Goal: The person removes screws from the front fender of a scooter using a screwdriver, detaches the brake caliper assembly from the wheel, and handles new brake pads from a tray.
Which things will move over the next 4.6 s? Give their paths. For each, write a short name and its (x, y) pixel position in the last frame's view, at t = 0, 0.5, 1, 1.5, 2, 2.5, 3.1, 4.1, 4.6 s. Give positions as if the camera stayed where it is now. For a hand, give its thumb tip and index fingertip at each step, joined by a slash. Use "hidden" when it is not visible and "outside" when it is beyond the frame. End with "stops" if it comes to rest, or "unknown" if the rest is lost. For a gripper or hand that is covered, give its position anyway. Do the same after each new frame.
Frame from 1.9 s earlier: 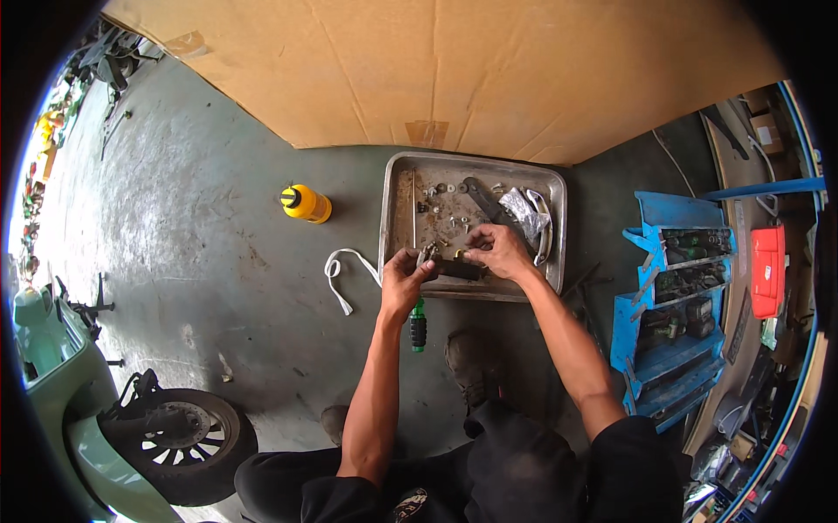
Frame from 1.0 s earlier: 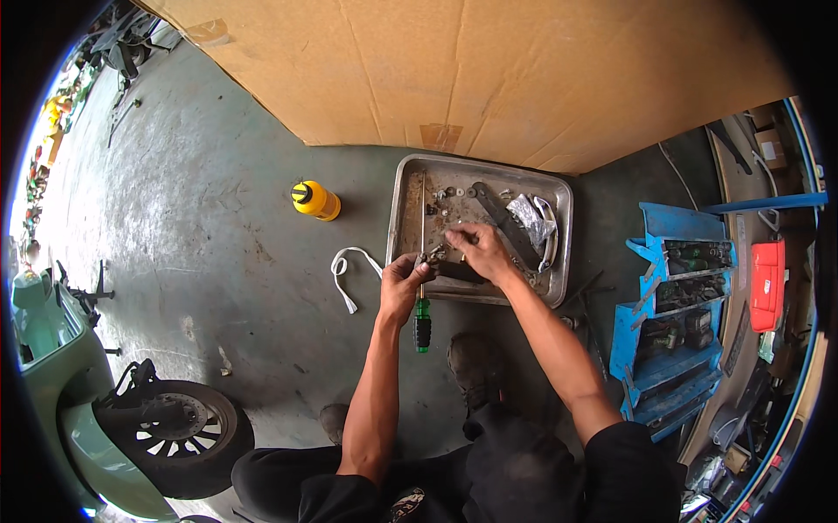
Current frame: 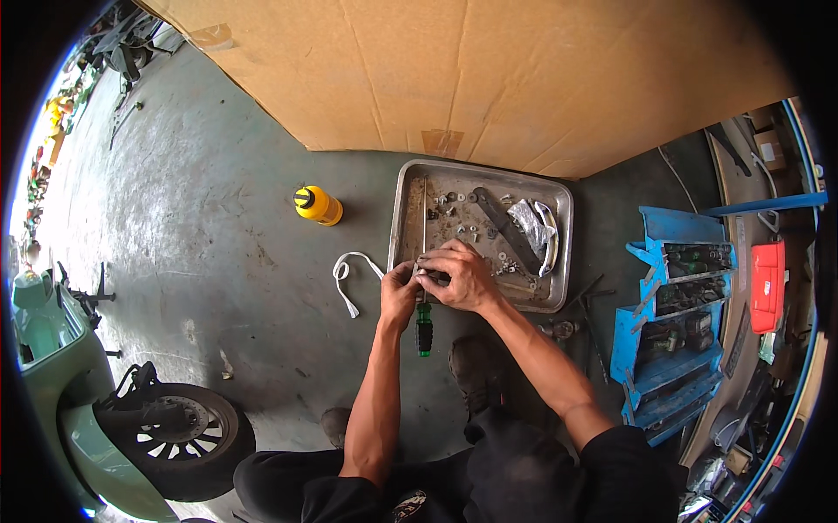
black metal bracket with fasteners: (437, 275) (456, 275) (436, 274) (457, 273) (453, 272) (449, 265) (440, 274) (327, 298) (72, 440)
left hand: (424, 270)/(426, 265) (426, 266)/(429, 259) (425, 270)/(427, 264) (422, 260)/(427, 254) (427, 263)/(432, 257) (436, 265)/(439, 262) (437, 268)/(442, 264) (303, 283)/(318, 278) unknown
right hand: (424, 274)/(425, 265) (454, 203)/(456, 194) (427, 271)/(427, 265) (473, 205)/(471, 194) (498, 255)/(485, 243) (461, 252)/(455, 252) (446, 286)/(444, 257) (378, 266)/(373, 224) unknown

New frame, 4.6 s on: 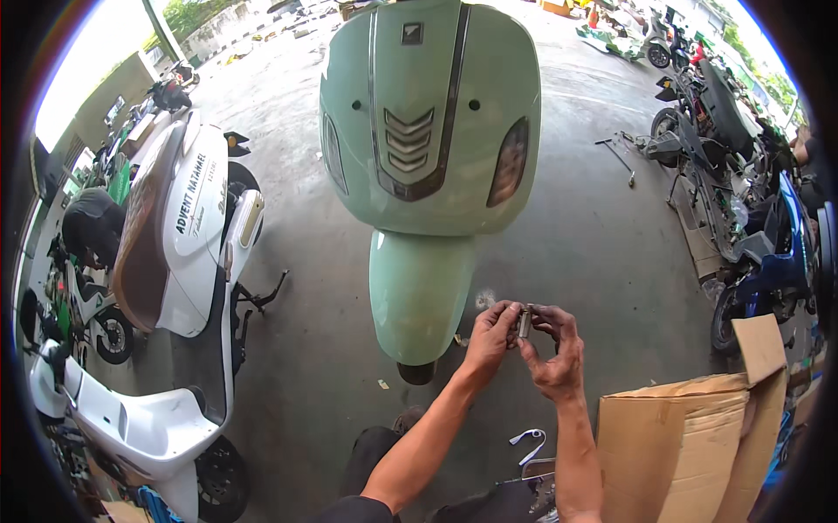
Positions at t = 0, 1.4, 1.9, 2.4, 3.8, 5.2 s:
black metal bracket with fasteners: (512, 327) (487, 210) (414, 262) (395, 204) (358, 156) (357, 158)
bolt with metal spacer sleeve: (525, 323) (468, 85) (483, 106) stops
left hand: (514, 300)/(526, 304) (491, 198)/(504, 204) (423, 249)/(429, 264) (381, 195)/(395, 196) (351, 157)/(371, 160) (355, 158)/(372, 175)
right hand: (524, 339)/(542, 307) (497, 158)/(508, 162) (501, 168)/(507, 191) (426, 183)/(436, 203) (341, 164)/(356, 162) (338, 155)/(348, 152)

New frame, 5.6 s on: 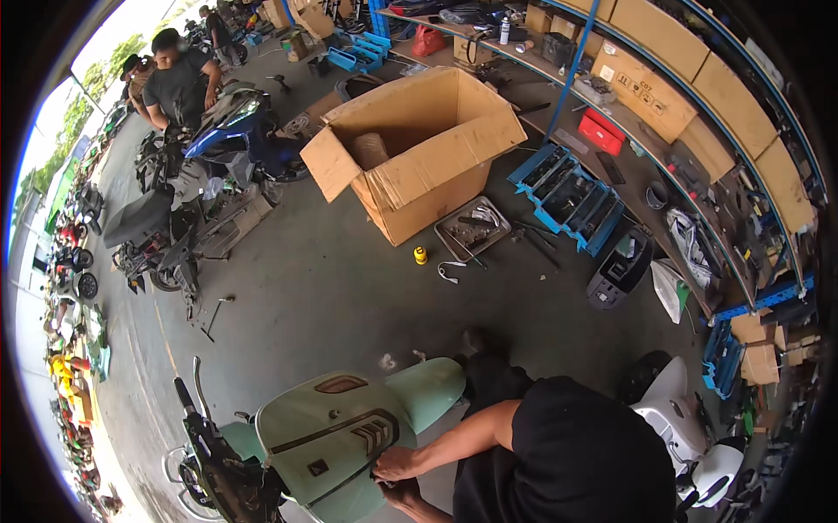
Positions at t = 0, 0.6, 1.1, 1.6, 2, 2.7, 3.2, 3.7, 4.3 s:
black metal bracket with fasteners: (380, 476) (381, 475) (381, 475) (385, 469) (386, 468) (387, 469) (388, 471) (387, 471) (392, 460)
left hand: (374, 477)/(375, 465) (364, 480)/(367, 469) (377, 477)/(377, 461) (400, 458)/(393, 446) (379, 469)/(380, 452) (411, 459)/(396, 456) (382, 472)/(378, 459) (380, 474)/(376, 455) (410, 460)/(400, 448)
right hand: (385, 481)/(384, 475) (368, 480)/(364, 473) (382, 477)/(386, 469) (390, 475)/(392, 464) (387, 474)/(387, 463) (385, 476)/(386, 464) (387, 475)/(384, 463) (387, 474)/(385, 463) (367, 447)/(373, 432)

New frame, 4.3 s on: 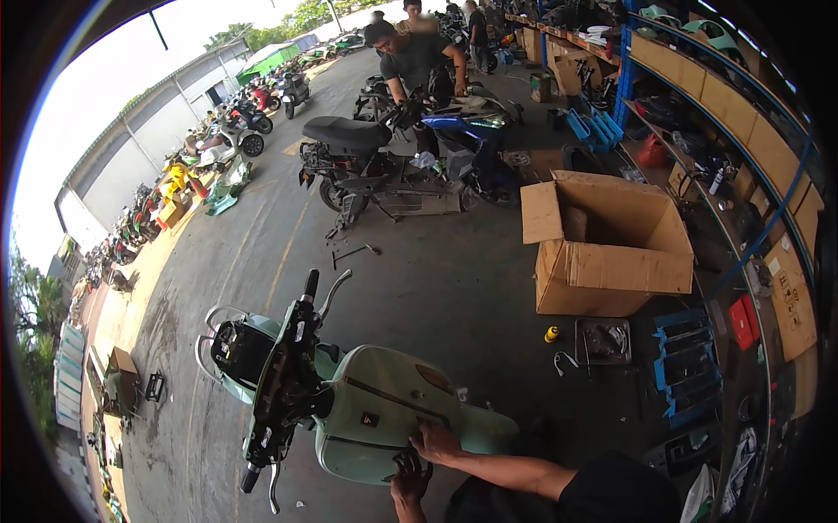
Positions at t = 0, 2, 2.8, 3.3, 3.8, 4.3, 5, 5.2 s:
large cardboard box: (608, 242) (608, 242) (608, 242) (608, 242) (609, 230) (590, 217) (516, 235) (477, 240)
black metal bracket with fasteners: (407, 462) (393, 467) (395, 468) (453, 451) hidden hidden hidden hidden
bolt with metal spacer sleeve: (418, 394) (418, 394) (407, 397) (389, 405) hidden hidden hidden hidden
left hand: (420, 472)/(422, 458) (397, 470)/(391, 465) (408, 473)/(398, 468) (431, 437)/(446, 435) (579, 253)/(562, 269) (540, 262)/(544, 269) (472, 284)/(469, 298) (476, 270)/(468, 292)
right hand: (410, 437)/(423, 430) (419, 438)/(424, 431) (407, 397)/(416, 401) (558, 342)/(554, 360) (665, 267)/(668, 282) (646, 238)/(658, 237) (563, 249)/(572, 250) (537, 266)/(533, 266)

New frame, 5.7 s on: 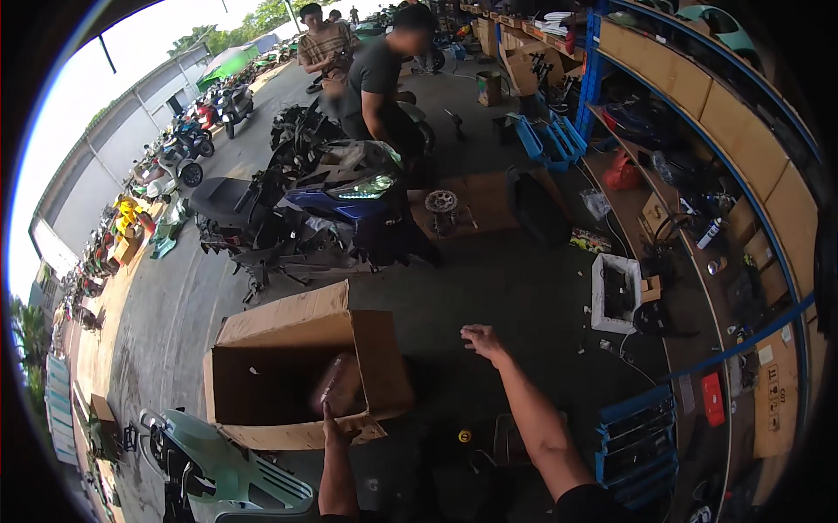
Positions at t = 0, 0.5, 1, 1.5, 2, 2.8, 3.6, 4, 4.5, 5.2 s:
cordless impact wrench: hidden (402, 125) (435, 141) (467, 159) (393, 204) hidden hidden (430, 243) (442, 272) (485, 350)
silver wrench socket: hidden hidden hidden hidden hidden (426, 211) hidden hidden (384, 279) (447, 415)
left hand: (324, 402)/(337, 411) (347, 418)/(329, 429) (347, 437)/(340, 452) (444, 245)/(432, 213) (423, 263)/(406, 249) (379, 234)/(366, 245) (385, 223)/(376, 237) (446, 269)/(442, 286) (472, 288)/(468, 307) (482, 348)/(486, 364)
right hand: (462, 331)/(461, 328) (454, 234)/(460, 236) (439, 154)/(469, 152) (479, 205)/(479, 191) (409, 202)/(391, 204) (424, 211)/(427, 213) (430, 226)/(430, 230) (457, 204)/(457, 210) (378, 277)/(378, 288) (449, 414)/(456, 427)

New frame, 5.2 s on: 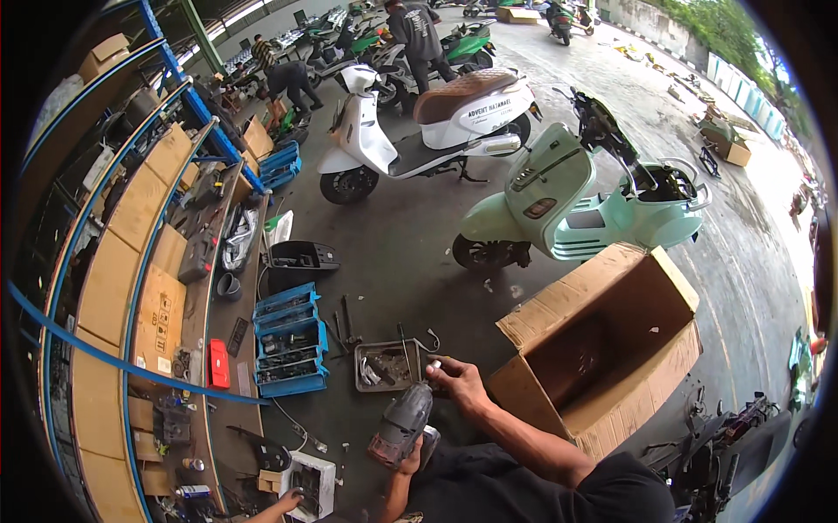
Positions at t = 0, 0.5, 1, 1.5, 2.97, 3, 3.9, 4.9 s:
cordless impact wrench: (402, 425) (351, 298) (435, 146) (478, 180) (514, 214) stops
silver wrench socket: (435, 366) (372, 248) (415, 114) (477, 159) (537, 206) (537, 206) (539, 207) (538, 213)
left hand: (419, 435)/(415, 421) (372, 306)/(366, 295) (376, 125)/(382, 120) (477, 157)/(481, 160) (538, 214)/(539, 222) stops
right hand: (430, 366)/(426, 357) (385, 257)/(384, 237) (417, 167)/(416, 156) (475, 187)/(485, 183) (505, 200)/(510, 208) (505, 200)/(510, 208) (506, 205)/(519, 213) (505, 212)/(513, 219)

